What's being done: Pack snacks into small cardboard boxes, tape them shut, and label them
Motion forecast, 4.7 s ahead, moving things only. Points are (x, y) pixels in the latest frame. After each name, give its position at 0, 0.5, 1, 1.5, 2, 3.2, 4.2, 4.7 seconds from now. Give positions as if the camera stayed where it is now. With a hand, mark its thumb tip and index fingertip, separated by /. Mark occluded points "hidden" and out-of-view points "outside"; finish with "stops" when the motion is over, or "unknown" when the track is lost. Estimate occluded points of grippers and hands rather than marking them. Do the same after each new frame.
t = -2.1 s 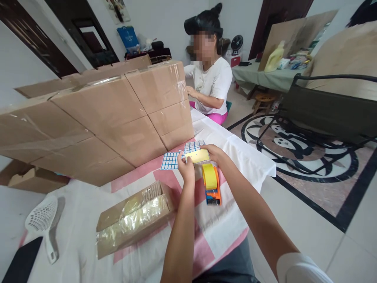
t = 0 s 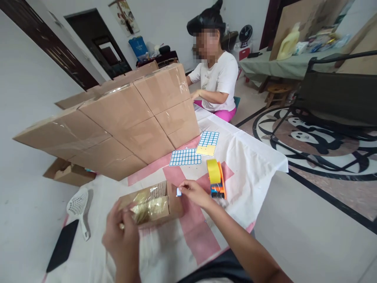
small taped cardboard box: (150, 206) (148, 214) (208, 133) (235, 127) (210, 117) stops
small blue and white sticker: (178, 192) (173, 207) hidden hidden hidden hidden hidden hidden
small cardboard box with open flaps: (68, 173) (68, 173) (68, 173) (68, 173) (68, 173) (66, 165) (115, 192) (153, 205)
teal and pink snack pack: (90, 170) (90, 170) (90, 170) (90, 170) (90, 170) (82, 159) hidden hidden
right hand: (179, 188)/(181, 192) (170, 211)/(171, 188) (236, 156)/(233, 137) (247, 135)/(250, 130) (195, 135)/(200, 124) (84, 171)/(88, 171) unknown

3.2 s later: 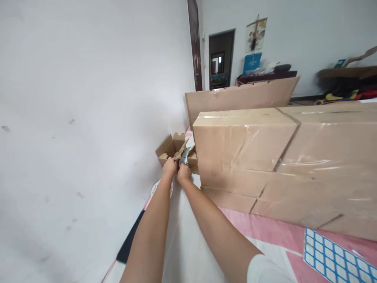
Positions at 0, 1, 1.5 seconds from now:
small cardboard box with open flaps: (171, 151) outside outside
left hand: (180, 163)/(177, 160) outside outside

